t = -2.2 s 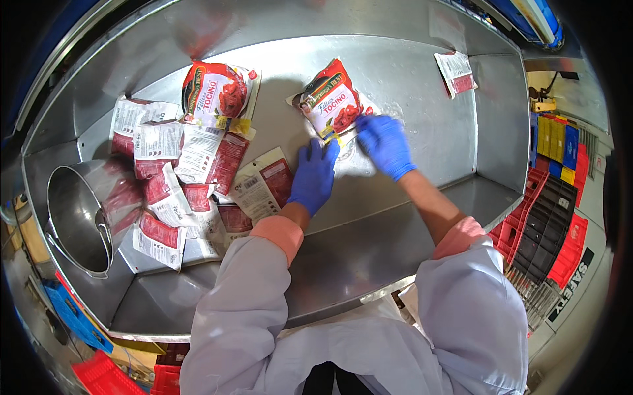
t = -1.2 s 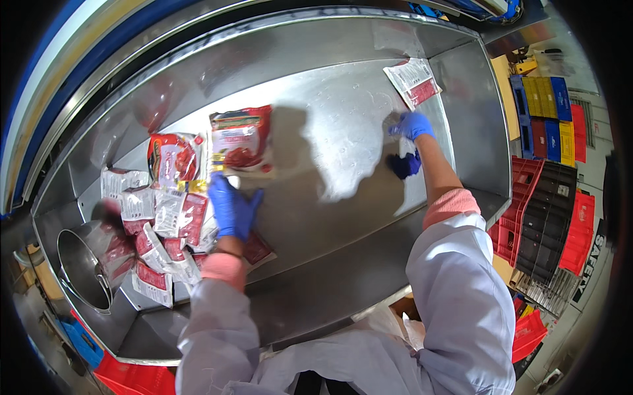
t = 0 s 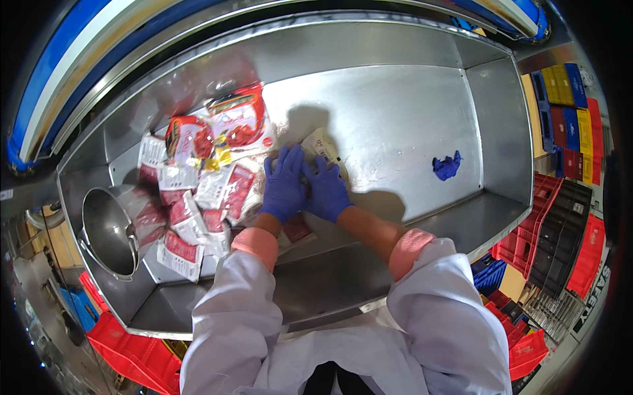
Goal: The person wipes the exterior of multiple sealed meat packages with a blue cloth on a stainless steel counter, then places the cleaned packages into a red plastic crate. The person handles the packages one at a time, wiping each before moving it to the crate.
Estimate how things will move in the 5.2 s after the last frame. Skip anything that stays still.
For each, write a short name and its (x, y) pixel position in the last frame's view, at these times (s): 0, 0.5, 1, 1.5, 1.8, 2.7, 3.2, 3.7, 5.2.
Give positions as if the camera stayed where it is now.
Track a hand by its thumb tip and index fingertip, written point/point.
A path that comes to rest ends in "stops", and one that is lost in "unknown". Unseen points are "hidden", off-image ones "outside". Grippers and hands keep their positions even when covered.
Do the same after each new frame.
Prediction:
tocino pouch, white and red back label showing: (322, 158) (303, 167) (313, 185) (280, 136) (280, 135) (279, 140) (286, 137) (287, 138) (288, 142)
crumpled blue cloth: (446, 166) (446, 166) (446, 166) (446, 166) (446, 166) (448, 166) (343, 154) (295, 162) (311, 128)
left hand: (303, 184)/(299, 153) (310, 173)/(302, 146) (321, 174)/(322, 151) (307, 164)/(308, 145) (310, 192)/(304, 170) (304, 205)/(294, 181) (304, 204)/(298, 182) (307, 201)/(305, 184) (304, 206)/(302, 187)
right hand: (303, 200)/(306, 163) (308, 194)/(312, 155) (331, 217)/(326, 175) (315, 197)/(315, 175) (317, 176)/(313, 142) (422, 157)/(428, 145) (359, 146)/(360, 141) (317, 154)/(316, 151) (318, 137)/(319, 134)

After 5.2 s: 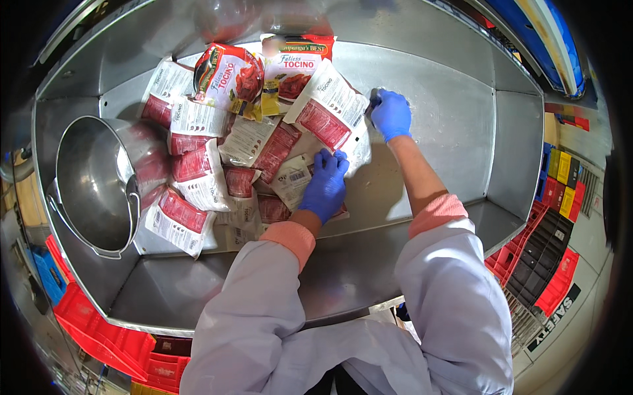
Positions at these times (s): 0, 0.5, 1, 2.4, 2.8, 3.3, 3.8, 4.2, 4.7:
crumpled blue cloth: (378, 100) (414, 123) stops
right hand: (365, 110)/(366, 108) (369, 126)/(367, 119) (360, 122)/(361, 121) (352, 135)/(355, 132) (361, 123)/(361, 121) (363, 122)/(364, 122) (355, 129)/(356, 126) (359, 125)/(361, 124) (354, 133)/(355, 131)

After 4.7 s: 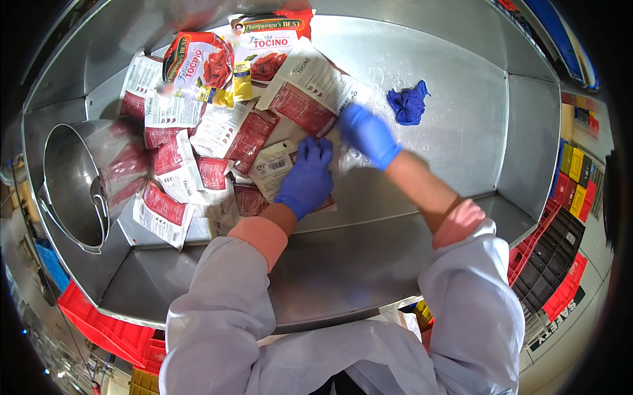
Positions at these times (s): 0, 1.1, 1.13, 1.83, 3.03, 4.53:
tocino pouch, white and red back label showing: (308, 90) (305, 94) (307, 94) (308, 92) (309, 93) (352, 130)
left hand: (324, 173)/(324, 145) (326, 174)/(322, 152) (325, 174)/(322, 151) (322, 173)/(321, 145) (324, 173)/(324, 145) (346, 144)/(336, 115)
right hand: (345, 117)/(347, 114) (354, 114)/(356, 116) (352, 116)/(353, 118) (335, 144)/(339, 141) (339, 136)/(340, 133) (370, 111)/(379, 107)

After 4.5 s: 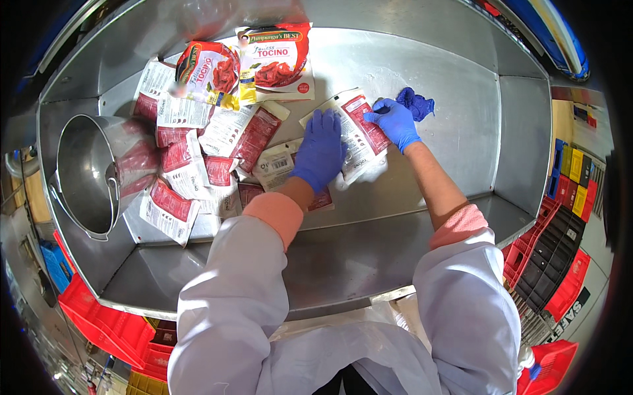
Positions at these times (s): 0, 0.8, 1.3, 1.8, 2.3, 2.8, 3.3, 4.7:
left hand: (345, 146)/(335, 119) (351, 148)/(335, 121) (331, 157)/(327, 135) (335, 159)/(332, 133) (337, 161)/(333, 132) (333, 163)/(328, 134) (336, 161)/(328, 135) (333, 161)/(326, 141)
right hand: (367, 115)/(376, 112) (338, 109)/(343, 108) (348, 103)/(347, 101) (351, 104)/(352, 105) (363, 95)/(365, 94) (347, 103)/(347, 98) (343, 103)/(345, 105) (336, 121)/(338, 122)

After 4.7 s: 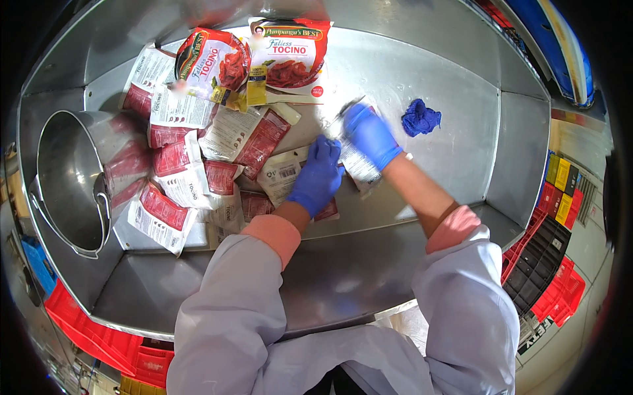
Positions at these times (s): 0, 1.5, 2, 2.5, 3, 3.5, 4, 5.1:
tocino pouch, white and red back label showing: (360, 147) (373, 151) (369, 149) (362, 158) (362, 155) (362, 174) (388, 197) (309, 113)
left hand: (341, 169)/(336, 147) (346, 173)/(341, 152) (338, 167)/(336, 144) (369, 126)/(372, 97) (344, 148)/(329, 130) (334, 176)/(327, 168) (392, 185)/(379, 200) (190, 171)/(173, 155)
right hand: (347, 127)/(349, 128) (379, 111)/(379, 106) (420, 122)/(423, 120) (371, 186)/(391, 130) (370, 124)/(382, 112) (376, 150)/(386, 156) (500, 200)/(485, 213) (457, 238)/(457, 230)

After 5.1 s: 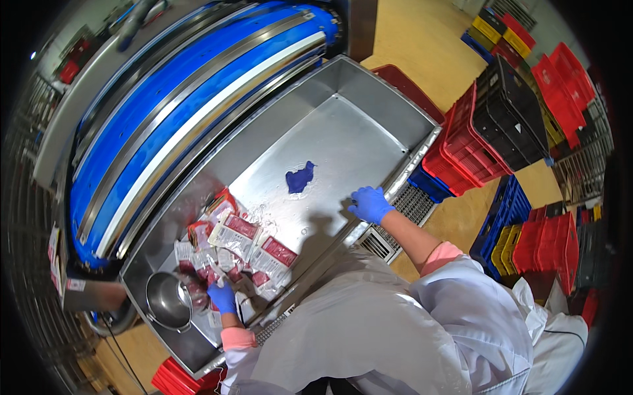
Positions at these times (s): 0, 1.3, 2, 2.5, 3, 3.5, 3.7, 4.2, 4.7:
stack of sealed meat pouches: hidden (411, 99) (401, 119) (402, 116) (428, 99) (358, 139) (340, 153) (331, 115) (331, 115)
left hand: (225, 282)/(216, 280) (353, 174)/(332, 162) (340, 203)/(327, 191) (339, 198)/(329, 185) (366, 159)/(341, 161) (325, 146)/(339, 142) (316, 158)/(321, 157) (335, 148)/(319, 139) (361, 171)/(334, 166)
right hand: (348, 207)/(354, 202) (429, 121)/(429, 123) (410, 114)/(411, 119) (409, 117)/(411, 117) (441, 99)/(442, 96) (369, 131)/(365, 126) (347, 140)/(340, 137) (385, 76)/(383, 74) (404, 115)/(404, 119)

